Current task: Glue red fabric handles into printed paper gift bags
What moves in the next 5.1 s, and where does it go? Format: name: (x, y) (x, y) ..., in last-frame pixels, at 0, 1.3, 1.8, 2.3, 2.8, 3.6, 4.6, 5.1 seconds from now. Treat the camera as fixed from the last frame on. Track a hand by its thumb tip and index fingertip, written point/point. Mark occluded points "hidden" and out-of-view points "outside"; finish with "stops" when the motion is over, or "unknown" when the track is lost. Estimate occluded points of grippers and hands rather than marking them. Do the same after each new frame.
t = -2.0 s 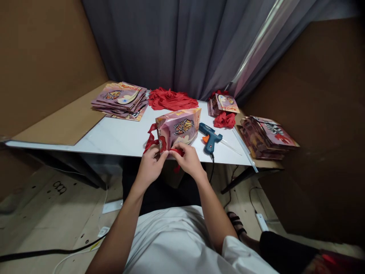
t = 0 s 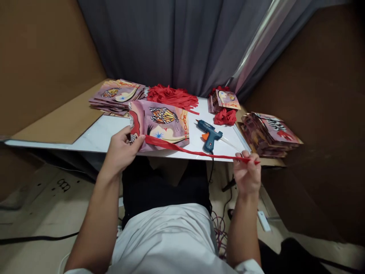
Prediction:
printed paper gift bag: (161, 126) (159, 124) (166, 128) (169, 133) (177, 139) (158, 121) stops
red fabric handle strip: (194, 153) (168, 160) (175, 165) (182, 168) (187, 169) (163, 158) (159, 153) (163, 154)
left hand: (147, 136)/(143, 134) (152, 150)/(159, 134) (157, 154)/(175, 136) (165, 158)/(187, 143) (168, 161)/(192, 148) (158, 139)/(168, 137) (151, 142)/(155, 143) (155, 146)/(159, 139)
right hand: (249, 160)/(246, 161) (161, 134)/(170, 145) (177, 141)/(178, 147) (190, 145)/(190, 155) (195, 152)/(199, 151) (178, 141)/(177, 140) (167, 143)/(165, 142) (172, 143)/(165, 140)

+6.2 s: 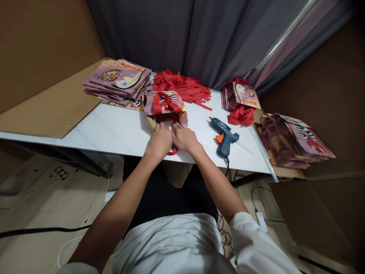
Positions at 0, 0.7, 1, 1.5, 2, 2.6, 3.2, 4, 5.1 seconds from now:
red fabric handle strip: (173, 152) (178, 148) (177, 148) (175, 154) (175, 154) (176, 155) (174, 158) (176, 159) (178, 158)
blue hot glue gun: (225, 135) (225, 133) (229, 132) (190, 134) (189, 132) (192, 134) (189, 133) (187, 133) (199, 136)
left hand: (170, 134)/(170, 133) (174, 140)/(169, 130) (173, 145)/(167, 132) (171, 145)/(167, 133) (170, 145)/(168, 133) (170, 144)/(170, 144) (168, 148)/(172, 147) stops
right hand: (172, 130)/(170, 127) (219, 141)/(222, 144) (223, 148)/(222, 140) (190, 154)/(185, 145) (187, 144)/(185, 145) (191, 149)/(187, 144) (187, 145)/(183, 142) (185, 146)/(182, 148) (195, 150)/(191, 147)

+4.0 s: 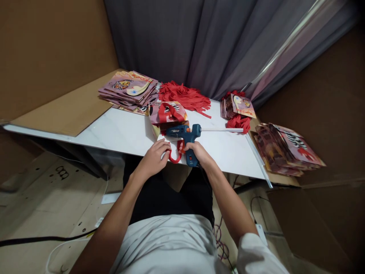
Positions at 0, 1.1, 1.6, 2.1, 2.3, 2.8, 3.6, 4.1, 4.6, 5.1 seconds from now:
red fabric handle strip: (175, 161) (177, 160) (176, 159) (176, 160) (178, 160) (181, 157) (186, 157) (183, 157) (181, 157) (182, 152)
blue hot glue gun: (187, 137) (197, 140) (208, 151) (214, 152) (211, 151) (194, 140) (187, 137) (188, 139) (184, 142) (184, 144)
left hand: (169, 150)/(172, 151) (169, 149)/(174, 150) (175, 131)/(179, 133) (178, 130)/(181, 131) (177, 137)/(182, 138) (177, 145)/(185, 143) (182, 148)/(188, 145) (178, 147)/(183, 146) (174, 146)/(180, 146) (175, 154)/(179, 148)
right hand: (185, 149)/(182, 150) (193, 153)/(189, 150) (201, 162)/(199, 156) (206, 163)/(204, 157) (202, 164)/(200, 157) (189, 152)/(187, 152) (183, 151)/(185, 152) (183, 152)/(184, 152) (180, 156)/(184, 158) (179, 159)/(182, 163)

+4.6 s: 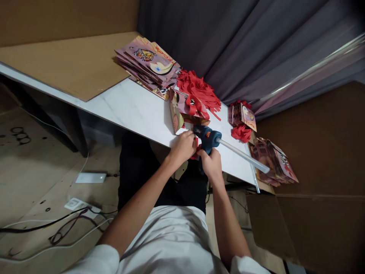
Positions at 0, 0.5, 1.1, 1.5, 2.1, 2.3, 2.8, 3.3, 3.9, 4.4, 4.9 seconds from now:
printed paper gift bag: (187, 111) (187, 115) (186, 115) (187, 115) (187, 115) (187, 116) (188, 115) (190, 116) (194, 116) stops
blue hot glue gun: (208, 139) (208, 141) (207, 142) (208, 143) (209, 144) (214, 144) (214, 146) (223, 149) (218, 146) (220, 147) (213, 144)
left hand: (191, 140)/(195, 142) (191, 149)/(193, 143) (192, 149)/(194, 143) (191, 150)/(195, 144) (191, 148)/(196, 145) (192, 147)/(195, 143) (193, 147)/(194, 143) (194, 147)/(195, 144) (193, 143)/(192, 143) (179, 143)/(183, 138) (177, 144)/(181, 138)
right hand: (200, 152)/(201, 154) (199, 154)/(200, 159) (199, 154)/(199, 157) (201, 156)/(200, 158) (202, 155)/(200, 153) (205, 155)/(202, 151) (204, 157)/(201, 156) (212, 160)/(208, 155) (206, 158)/(204, 160) (207, 162)/(204, 158) (202, 159)/(200, 157)

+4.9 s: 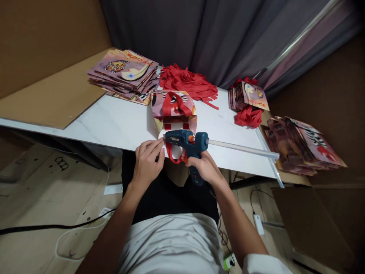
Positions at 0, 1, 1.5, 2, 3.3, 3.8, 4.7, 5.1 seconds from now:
red fabric handle strip: (175, 161) (175, 161) (175, 161) (175, 161) (175, 161) (175, 161) (169, 151) (169, 147)
blue hot glue gun: (189, 144) (207, 145) (213, 144) (213, 138) (237, 136) stops
left hand: (162, 149)/(167, 142) (162, 149)/(167, 141) (161, 149)/(167, 141) (162, 148)/(167, 141) (161, 148)/(165, 141) (165, 120)/(170, 107) (168, 111)/(176, 109) (166, 110)/(173, 108)
right hand: (188, 162)/(186, 159) (204, 160)/(203, 159) (208, 160)/(209, 161) (210, 155)/(210, 155) (238, 134)/(237, 144) (207, 140)/(202, 145) (173, 130)/(172, 130) (170, 131)/(174, 124)

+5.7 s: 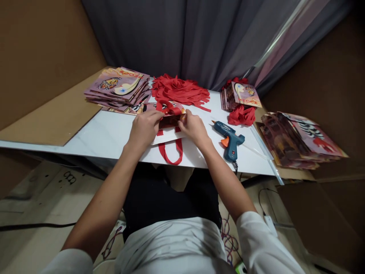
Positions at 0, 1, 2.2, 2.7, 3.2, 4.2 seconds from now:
printed paper gift bag: (167, 122) (171, 118) (169, 118) (165, 116) (164, 114) (167, 119)
red fabric handle strip: (172, 163) (167, 146) (163, 140) (173, 149) (176, 153) (176, 162)
left hand: (158, 120)/(166, 117) (162, 117)/(169, 116) (157, 123)/(157, 105) (152, 130)/(145, 108) (149, 123)/(144, 104) (146, 122)/(146, 107)
right hand: (179, 123)/(181, 116) (168, 141)/(173, 127) (164, 137)/(168, 133) (184, 127)/(183, 123) (184, 124)/(181, 111) (187, 116)/(185, 107)

